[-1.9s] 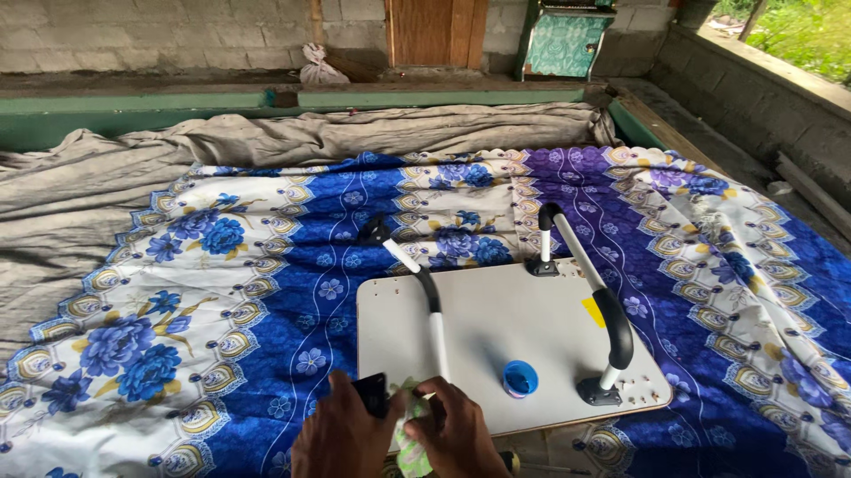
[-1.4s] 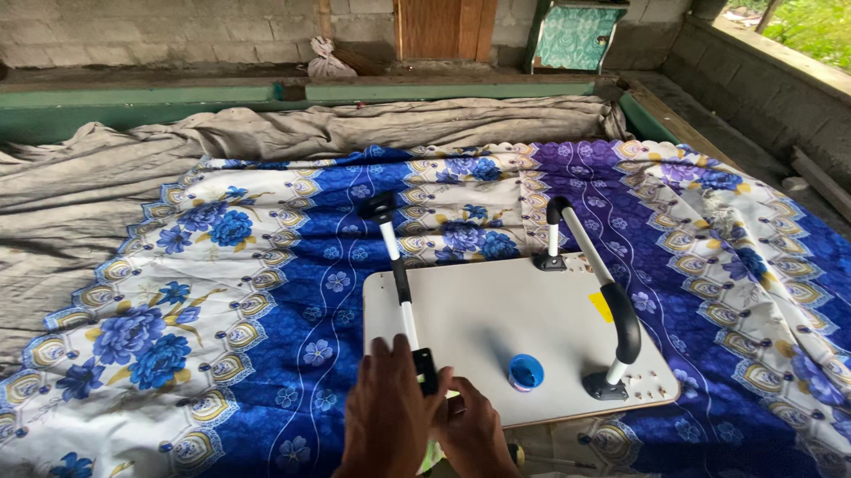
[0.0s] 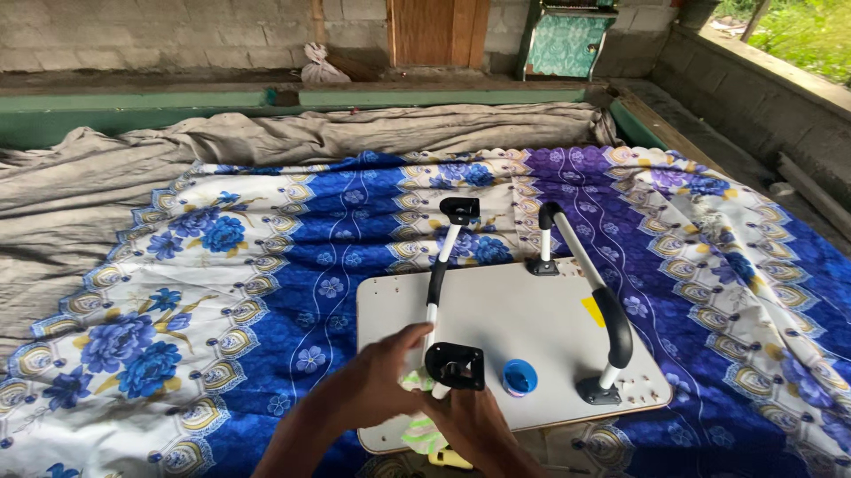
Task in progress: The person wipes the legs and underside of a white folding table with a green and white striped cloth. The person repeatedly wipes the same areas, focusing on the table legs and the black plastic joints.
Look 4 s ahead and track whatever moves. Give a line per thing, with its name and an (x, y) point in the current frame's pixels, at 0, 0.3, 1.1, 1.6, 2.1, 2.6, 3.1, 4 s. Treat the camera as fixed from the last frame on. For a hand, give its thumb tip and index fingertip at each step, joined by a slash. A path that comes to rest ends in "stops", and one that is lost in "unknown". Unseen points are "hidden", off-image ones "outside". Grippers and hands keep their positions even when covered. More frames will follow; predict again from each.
green and white striped cloth: (423, 422) (422, 442) (416, 436) (408, 439) (403, 430) (399, 419) (396, 410) (425, 342)
white U-shaped table leg with black joints: (431, 321) (428, 329) (427, 319) (410, 336) (424, 313) (421, 312) (422, 316) (426, 305)
left hand: (419, 406)/(426, 329) (426, 412)/(429, 366) (427, 403)/(403, 392) (419, 405)/(395, 378) (420, 387)/(393, 362) (402, 398)/(380, 376) (399, 411)/(381, 374) (407, 401)/(422, 381)
right hand: (421, 402)/(427, 372) (417, 406)/(420, 388) (406, 370)/(428, 346) (392, 390)/(423, 371) (371, 373)/(409, 361) (350, 392)/(394, 372) (361, 387)/(408, 370) (416, 412)/(411, 382)

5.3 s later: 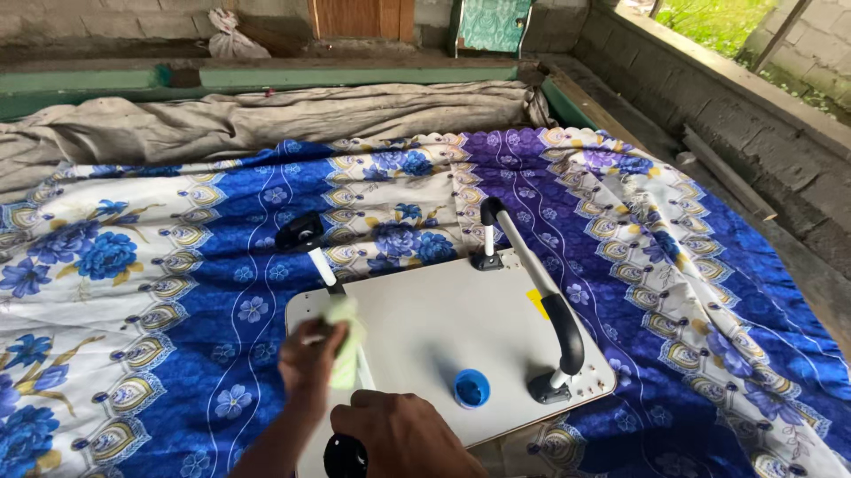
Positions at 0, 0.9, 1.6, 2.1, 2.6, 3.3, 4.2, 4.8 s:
green and white striped cloth: (343, 339) (340, 294) (320, 265) (306, 250) (320, 245) (285, 193) (321, 239) (355, 234)
white U-shaped table leg with black joints: (360, 361) (379, 362) (377, 370) (375, 364) (358, 357) (369, 364) (351, 359) (353, 356)
left hand: (341, 329)/(325, 326) (339, 268)/(322, 277) (331, 271)/(273, 295) (315, 264)/(303, 272) (307, 263)/(295, 257) (282, 216)/(259, 200) (319, 267)/(310, 234) (353, 241)/(329, 224)
right hand: (356, 456)/(354, 440) (312, 466)/(322, 459) (315, 463)/(314, 457) (309, 462)/(312, 456) (325, 458)/(332, 450) (322, 469)/(327, 466) (362, 448)/(383, 437) (371, 452)/(385, 431)

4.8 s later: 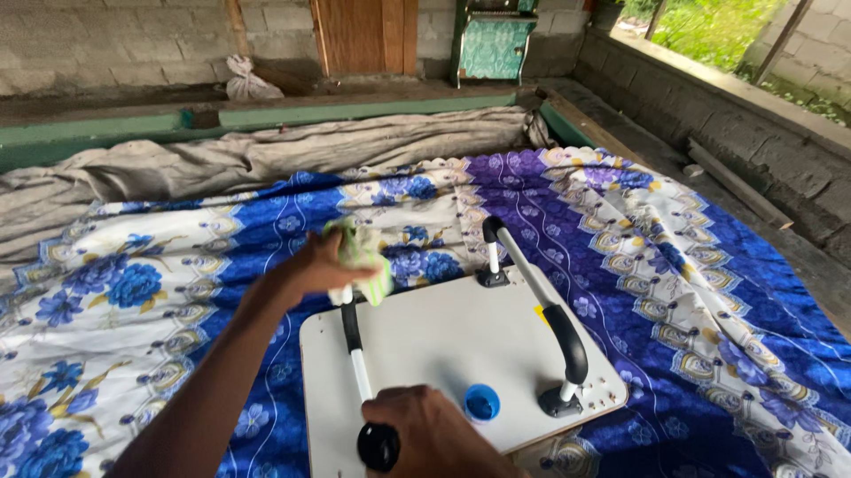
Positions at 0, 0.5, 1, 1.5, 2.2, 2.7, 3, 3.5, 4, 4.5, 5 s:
green and white striped cloth: (362, 259) (373, 266) (357, 267) (294, 285) (288, 296) (277, 286) (278, 320) (264, 265) (276, 230) (206, 301) (256, 308)
white U-shaped table leg with black joints: (360, 372) (354, 377) (361, 373) (356, 396) (365, 385) (372, 381) (371, 380) (373, 375) (364, 373) stops
left hand: (360, 266)/(337, 251) (352, 228)/(333, 228) (351, 230)/(339, 236) (256, 244)/(245, 263) (277, 257)/(260, 257) (215, 226)/(202, 235) (303, 268)/(281, 260) (192, 233)/(205, 251) (253, 143)/(256, 165) (96, 207)/(100, 236) (233, 312)/(229, 291)
right hand: (380, 464)/(393, 443) (378, 464)/(397, 451) (383, 470)/(397, 451) (424, 385)/(427, 341) (428, 314)/(447, 327) (447, 316)/(449, 316) (449, 315)/(450, 317) (453, 309)/(454, 311) (449, 312)/(454, 309) (446, 310)/(453, 304) (441, 313)/(447, 308)

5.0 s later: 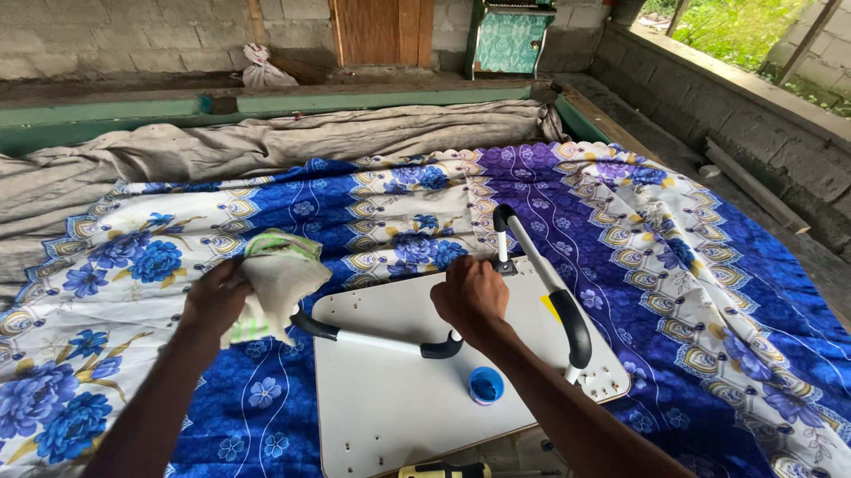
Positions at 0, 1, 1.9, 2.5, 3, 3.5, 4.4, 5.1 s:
green and white striped cloth: (277, 281) (252, 328) (319, 303) (307, 317) (285, 335) (339, 347) (399, 343) (397, 348)
white U-shaped table leg with black joints: (379, 343) (372, 347) (380, 336) (377, 340) (370, 342) (368, 349) (366, 345) (350, 346)
left hand: (255, 283)/(252, 264) (218, 289)/(230, 289) (312, 298)/(286, 284) (305, 278)/(283, 269) (276, 301)/(241, 286) (372, 375)/(371, 341) (418, 403)/(408, 346) (402, 403)/(385, 350)
right hand: (452, 290)/(458, 286) (448, 285)/(456, 284) (452, 283)/(456, 282) (455, 287)/(458, 285) (442, 280)/(453, 272) (438, 280)/(451, 280) (436, 285)/(450, 287) (421, 290)/(435, 301)

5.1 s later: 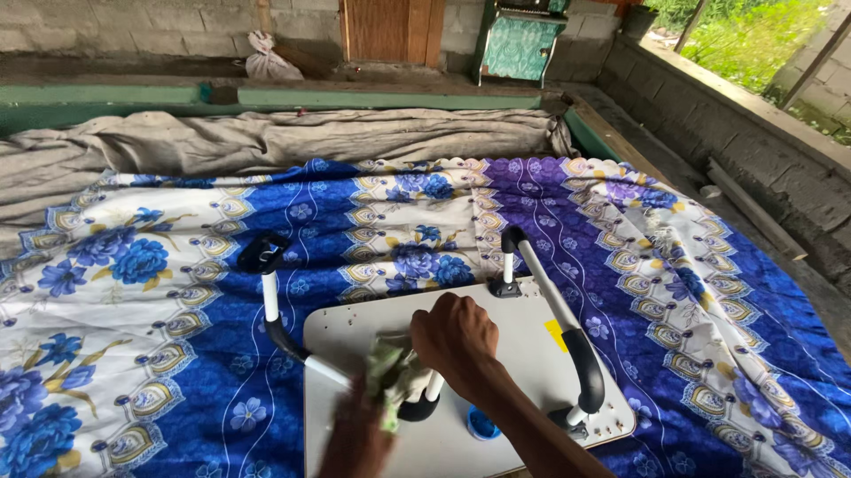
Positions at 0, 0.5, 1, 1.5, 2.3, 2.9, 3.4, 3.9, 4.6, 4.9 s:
green and white striped cloth: (395, 372) (390, 368) (362, 357) (365, 367) (333, 403) (344, 363) (348, 398) (358, 449) outside outside
white U-shaped table leg with black joints: (346, 380) (352, 384) (355, 377) (360, 383) (335, 383) (338, 393) (356, 395) (344, 397) (348, 442) (348, 434)
left hand: (397, 432)/(381, 374) (416, 436)/(388, 383) (387, 416)/(348, 366) (370, 423)/(352, 352) (385, 467)/(352, 448) (344, 444)/(335, 469) (347, 457)/(338, 465) (306, 464)/(319, 451) outside/(228, 451) outside/(346, 450)
right hand: (427, 320)/(441, 332) (428, 320)/(447, 333) (429, 320)/(448, 337) (401, 345)/(427, 357) (334, 420)/(339, 388) (336, 384)/(339, 361) (349, 401)/(347, 379) outside outside outside

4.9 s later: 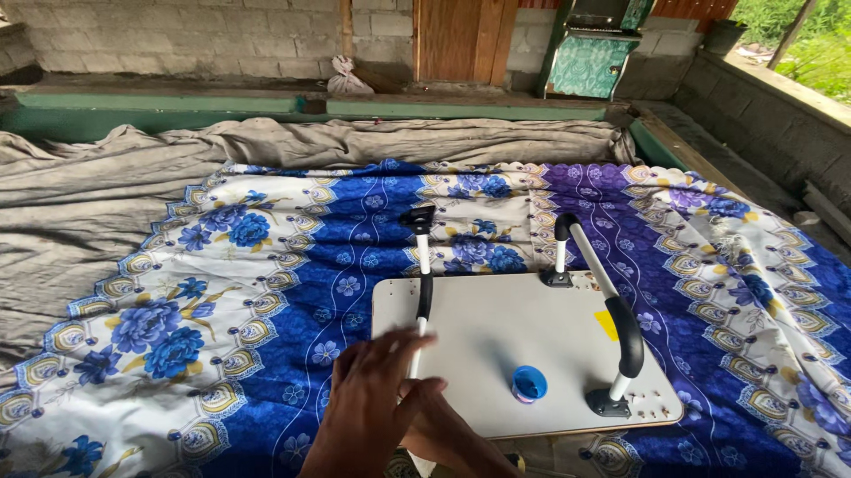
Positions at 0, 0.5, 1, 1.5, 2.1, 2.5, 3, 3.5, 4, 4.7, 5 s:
green and white striped cloth: (422, 465) (351, 384) (360, 343) (383, 366) (409, 392) (432, 338) (430, 339) (411, 308) (415, 327) (438, 258) (430, 277)
white U-shaped table leg with black joints: (419, 343) (441, 332) (427, 326) (425, 330) (418, 334) (414, 332) (422, 314) (419, 301) (427, 296) (415, 332) (414, 333)
left hand: (435, 384)/(423, 330) (450, 365)/(447, 338) (426, 357)/(431, 340) (411, 355)/(423, 330) (402, 365)/(382, 336) (384, 370)/(375, 324) (408, 352)/(396, 313) (407, 351)/(396, 307) (420, 341)/(415, 312) (385, 387)/(381, 348) (394, 383)/(384, 351)
right hand: (374, 422)/(370, 393) (390, 403)/(387, 388) (387, 392)/(394, 381) (378, 398)/(388, 389) (398, 413)/(406, 406) (445, 326)/(449, 319) (426, 370)/(408, 349) (437, 311)/(420, 305) (411, 382)/(408, 373) (449, 238)/(444, 232) (429, 272)/(439, 259)

